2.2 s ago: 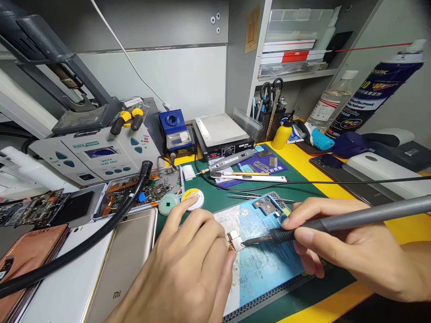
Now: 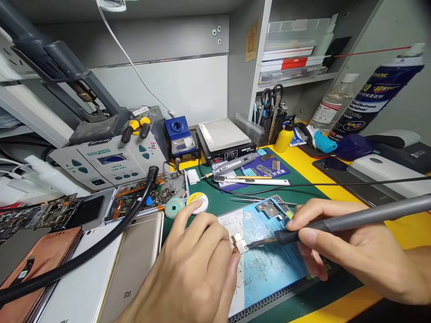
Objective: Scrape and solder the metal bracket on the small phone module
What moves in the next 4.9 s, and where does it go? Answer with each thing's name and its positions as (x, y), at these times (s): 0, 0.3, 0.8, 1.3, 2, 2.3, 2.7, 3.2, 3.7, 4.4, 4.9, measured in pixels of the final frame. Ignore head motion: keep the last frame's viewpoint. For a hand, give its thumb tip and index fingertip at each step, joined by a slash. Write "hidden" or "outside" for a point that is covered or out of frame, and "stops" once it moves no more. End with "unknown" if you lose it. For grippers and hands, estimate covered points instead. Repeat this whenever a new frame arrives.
right hand: (292, 227)/(288, 232) (294, 229)/(290, 233) (291, 232)/(288, 235) (295, 231)/(290, 233) (295, 231)/(293, 236) (297, 228)/(296, 233) (297, 230)/(295, 236) (295, 231)/(294, 236) (295, 230)/(295, 235) (298, 231)/(299, 239) (295, 229)/(295, 237)

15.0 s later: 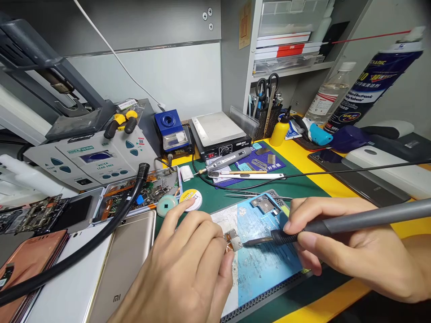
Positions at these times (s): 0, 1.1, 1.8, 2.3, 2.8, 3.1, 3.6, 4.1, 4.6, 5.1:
grey soldering iron: (337, 224) (335, 225) (336, 224) (337, 224) (336, 224) (336, 225) (336, 220) (334, 206) (332, 197) (338, 189)
left hand: (227, 246)/(231, 256) (225, 247)/(229, 257) (226, 243)/(230, 255) (225, 246)/(229, 256) (224, 249)/(227, 260) (227, 245)/(229, 255) (225, 248)/(229, 258) (224, 249)/(231, 252) (223, 247)/(233, 250) (214, 241)/(232, 240)
right hand: (292, 234)/(290, 237) (289, 232)/(285, 235) (293, 234)/(290, 237) (292, 231)/(288, 236) (293, 233)/(290, 236) (293, 235)/(290, 238) (293, 225)/(292, 231) (292, 217)/(284, 220) (288, 209)/(282, 217) (295, 202)/(292, 208)

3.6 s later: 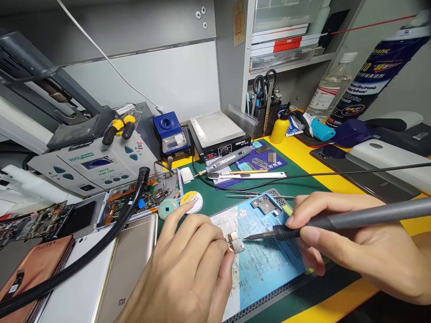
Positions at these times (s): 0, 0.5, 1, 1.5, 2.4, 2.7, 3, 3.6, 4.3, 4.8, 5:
grey soldering iron: (338, 221) (335, 207) (333, 197) (339, 189) (346, 189) (334, 190) (330, 195) (328, 203) (329, 201) (330, 218) (338, 246)
left hand: (225, 251)/(230, 261) (224, 251)/(231, 255) (223, 250)/(233, 253) (214, 244)/(233, 242) (243, 248)/(239, 246) (252, 251)/(241, 244) (242, 249)/(237, 244) (236, 251)/(237, 243) (230, 252)/(234, 247) stops
right hand: (293, 227)/(292, 233) (292, 219)/(284, 221) (288, 210)/(283, 218) (294, 203)/(292, 209) (290, 201)/(290, 208) (287, 202)/(288, 208) (282, 206)/(280, 214) (284, 212)/(284, 220) (284, 213)/(283, 220) (291, 225)/(291, 228) (297, 245)/(300, 258)

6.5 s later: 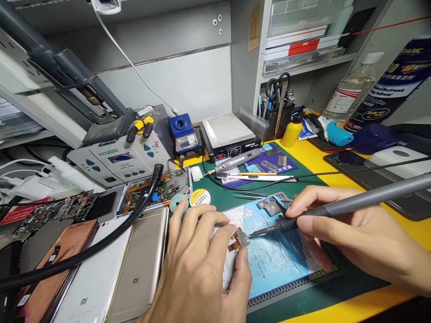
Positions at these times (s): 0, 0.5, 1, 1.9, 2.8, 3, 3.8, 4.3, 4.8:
grey soldering iron: (335, 208) (337, 208) (337, 198) (347, 164) (320, 170) (335, 155) (371, 151) (371, 147) (331, 160)
small phone module with metal bracket and orange flex cable: (240, 239) (241, 239) (243, 238) (243, 239) (242, 242) (241, 239) (251, 247) stops
left hand: (236, 247)/(241, 237) (234, 245)/(241, 238) (232, 245)/(246, 239) (233, 242)/(246, 235) (230, 244)/(245, 244) (229, 246)/(246, 246) (192, 251)/(200, 225) (188, 243)/(204, 218) (240, 264)/(234, 255)
right hand: (292, 217)/(290, 220) (293, 218)/(292, 223) (298, 208)/(294, 210) (289, 199)/(288, 197) (279, 194)/(277, 205) (299, 166)/(295, 185) (328, 162)/(323, 188) (318, 166)/(322, 188) (286, 175)/(297, 207)

